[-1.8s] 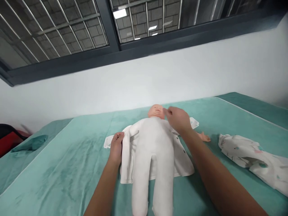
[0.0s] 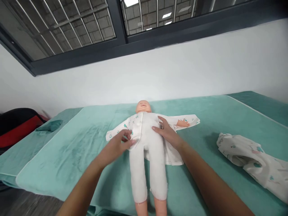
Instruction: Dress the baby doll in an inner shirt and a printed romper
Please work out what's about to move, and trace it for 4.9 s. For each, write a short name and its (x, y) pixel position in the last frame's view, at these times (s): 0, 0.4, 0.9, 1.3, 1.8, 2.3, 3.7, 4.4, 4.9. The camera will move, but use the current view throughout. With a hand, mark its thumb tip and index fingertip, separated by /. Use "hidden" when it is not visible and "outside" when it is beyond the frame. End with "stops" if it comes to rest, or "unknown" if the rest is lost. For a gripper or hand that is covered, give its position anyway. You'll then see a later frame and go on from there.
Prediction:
baby doll: (147, 136) (146, 136) (147, 137) (148, 134) (143, 134) (138, 134) (145, 139) stops
white printed baby shirt: (136, 129) (134, 132) (135, 134) (150, 136) (164, 137) (165, 135) (140, 132) (137, 141) (137, 141)
left hand: (136, 141)/(133, 136) (129, 151)/(130, 142) (133, 162)/(136, 164) (163, 115)/(165, 109) (158, 115)/(162, 115) (155, 121)/(158, 115) (137, 123)/(139, 120) (126, 150)/(129, 148) (134, 164)/(129, 145)

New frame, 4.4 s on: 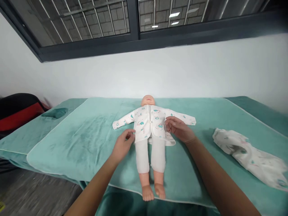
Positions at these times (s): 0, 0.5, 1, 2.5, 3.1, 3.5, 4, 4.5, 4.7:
baby doll: (150, 130) (150, 129) (153, 124) stops
white printed romper pants: (250, 155) (250, 155) (235, 142) (187, 197) (171, 213) outside (155, 214) (148, 209) (154, 207)
left hand: (135, 136)/(137, 134) (143, 145)/(137, 131) (148, 135)/(141, 123) (175, 208)/(173, 199) (163, 213)/(149, 209) (152, 193)/(141, 198) (143, 178)/(135, 186) (155, 197)/(157, 174) (168, 197)/(166, 157)
right hand: (172, 124)/(167, 121) (185, 161)/(182, 153) (230, 147)/(239, 136) (201, 197)/(186, 166) (183, 201)/(191, 198) outside (175, 204)/(182, 210) (165, 202)/(176, 192) (163, 187)/(173, 178)

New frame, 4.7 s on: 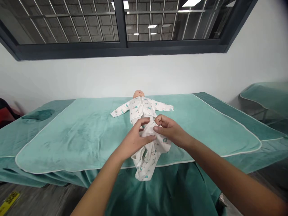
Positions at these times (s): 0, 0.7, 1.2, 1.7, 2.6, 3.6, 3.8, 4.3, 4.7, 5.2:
white printed romper pants: (149, 150) (149, 153) (144, 151) (144, 153) (148, 162) (148, 151) (151, 148) (149, 137) (146, 129) (144, 130)
left hand: (156, 135)/(154, 119) (150, 132)/(149, 134) (144, 125)/(146, 129) (142, 131)/(144, 128) (152, 146)/(152, 144) (155, 134)/(153, 134) (155, 139)/(156, 130) (149, 119)/(150, 117) (147, 114)/(147, 113) (141, 111)/(139, 110)
right hand: (153, 128)/(158, 128) (159, 127)/(159, 131) (151, 133)/(146, 136) (149, 149)/(144, 150) (156, 155)/(149, 151) (156, 138)/(153, 137) (156, 134)/(154, 131) (158, 122)/(158, 123) unknown

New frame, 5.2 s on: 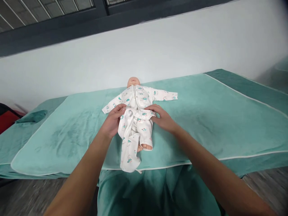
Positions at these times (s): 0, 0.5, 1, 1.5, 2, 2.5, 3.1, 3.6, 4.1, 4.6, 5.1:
white printed romper pants: (135, 132) (138, 129) (137, 127) (136, 133) (147, 149) (143, 151) (142, 148) (137, 139) (138, 133) stops
left hand: (128, 109)/(127, 107) (136, 116)/(138, 115) (135, 109)/(137, 107) (134, 116)/(135, 115) (133, 151)/(133, 147) (130, 155)/(130, 152) (130, 150)/(128, 145) (121, 130)/(120, 128) (123, 122)/(124, 119) (125, 121)/(125, 121) (124, 115)/(123, 109)
right hand: (152, 117)/(146, 109) (139, 107)/(139, 106) (135, 117)/(132, 112) (136, 125)/(133, 121) (139, 130)/(137, 131) (139, 133)/(137, 134) (137, 134)/(136, 131) (136, 123)/(137, 124) (135, 116)/(138, 116) (137, 120)/(138, 118) (139, 110)/(142, 106)

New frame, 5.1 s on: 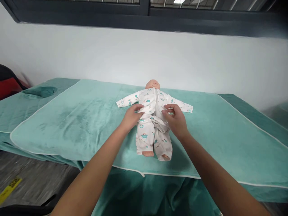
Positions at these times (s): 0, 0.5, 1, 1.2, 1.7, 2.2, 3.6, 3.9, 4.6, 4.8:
baby doll: (153, 109) (153, 109) (153, 109) (153, 109) (153, 109) (154, 101) (154, 104) stops
white printed baby shirt: (154, 102) (153, 99) (154, 93) stops
white printed romper pants: (153, 136) (153, 136) (153, 136) (153, 137) (154, 133) (156, 119) (155, 123) (153, 122) (155, 125) (156, 124)
left hand: (144, 114)/(143, 108) (134, 107)/(134, 108) (138, 122)/(141, 118) (137, 126)/(140, 122) (141, 115)/(139, 116) (141, 104)/(140, 103) (145, 111)/(145, 106) (144, 107)/(143, 105) (141, 105)/(140, 101) (141, 104)/(141, 101)
right hand: (162, 112)/(164, 109) (175, 105)/(176, 108) (168, 124)/(168, 125) (167, 129)/(166, 127) (170, 125)/(172, 124) (169, 99)/(171, 100) (167, 109)/(164, 105) (166, 106)/(167, 107) (166, 105)/(167, 102) (167, 104)/(167, 102)

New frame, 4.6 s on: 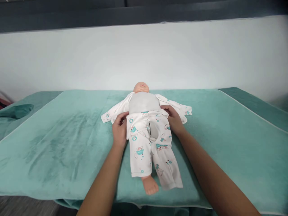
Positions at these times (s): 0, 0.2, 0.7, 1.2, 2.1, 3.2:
baby doll: (147, 117) (147, 117) (147, 117) (145, 116) (145, 116) (145, 111)
white printed romper pants: (150, 143) (150, 143) (151, 144) (149, 140) (149, 135) (147, 132)
left hand: (130, 119)/(129, 114) (129, 118)/(130, 114) (132, 115)/(130, 117) (131, 103)/(131, 106) (131, 100)/(132, 98) (133, 111)/(135, 108)
right hand: (161, 116)/(162, 110) (162, 114)/(162, 112) (157, 115)/(161, 115) (152, 98)/(155, 101) (147, 95)/(150, 96) (156, 109)/(154, 105)

